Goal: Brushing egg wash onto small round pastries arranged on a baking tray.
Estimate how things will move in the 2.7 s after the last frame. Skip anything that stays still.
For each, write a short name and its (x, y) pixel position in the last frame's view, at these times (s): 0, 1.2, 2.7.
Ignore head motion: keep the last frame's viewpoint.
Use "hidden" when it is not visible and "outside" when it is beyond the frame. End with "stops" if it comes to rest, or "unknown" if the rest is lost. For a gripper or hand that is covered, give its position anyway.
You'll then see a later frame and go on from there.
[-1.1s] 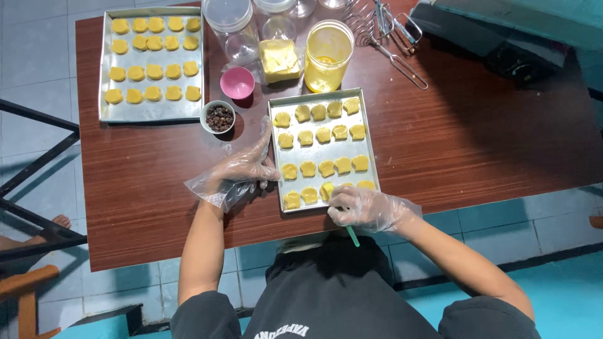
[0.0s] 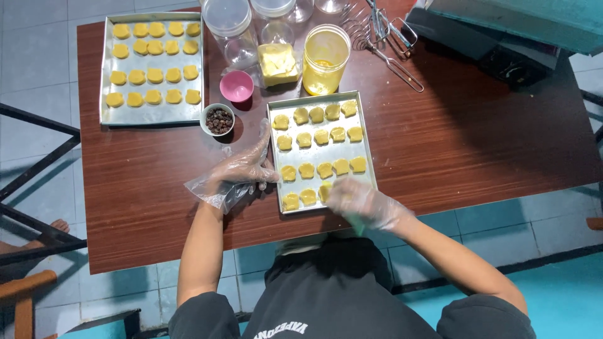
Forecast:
green-handled pastry brush: (346, 211) (361, 179) (354, 191)

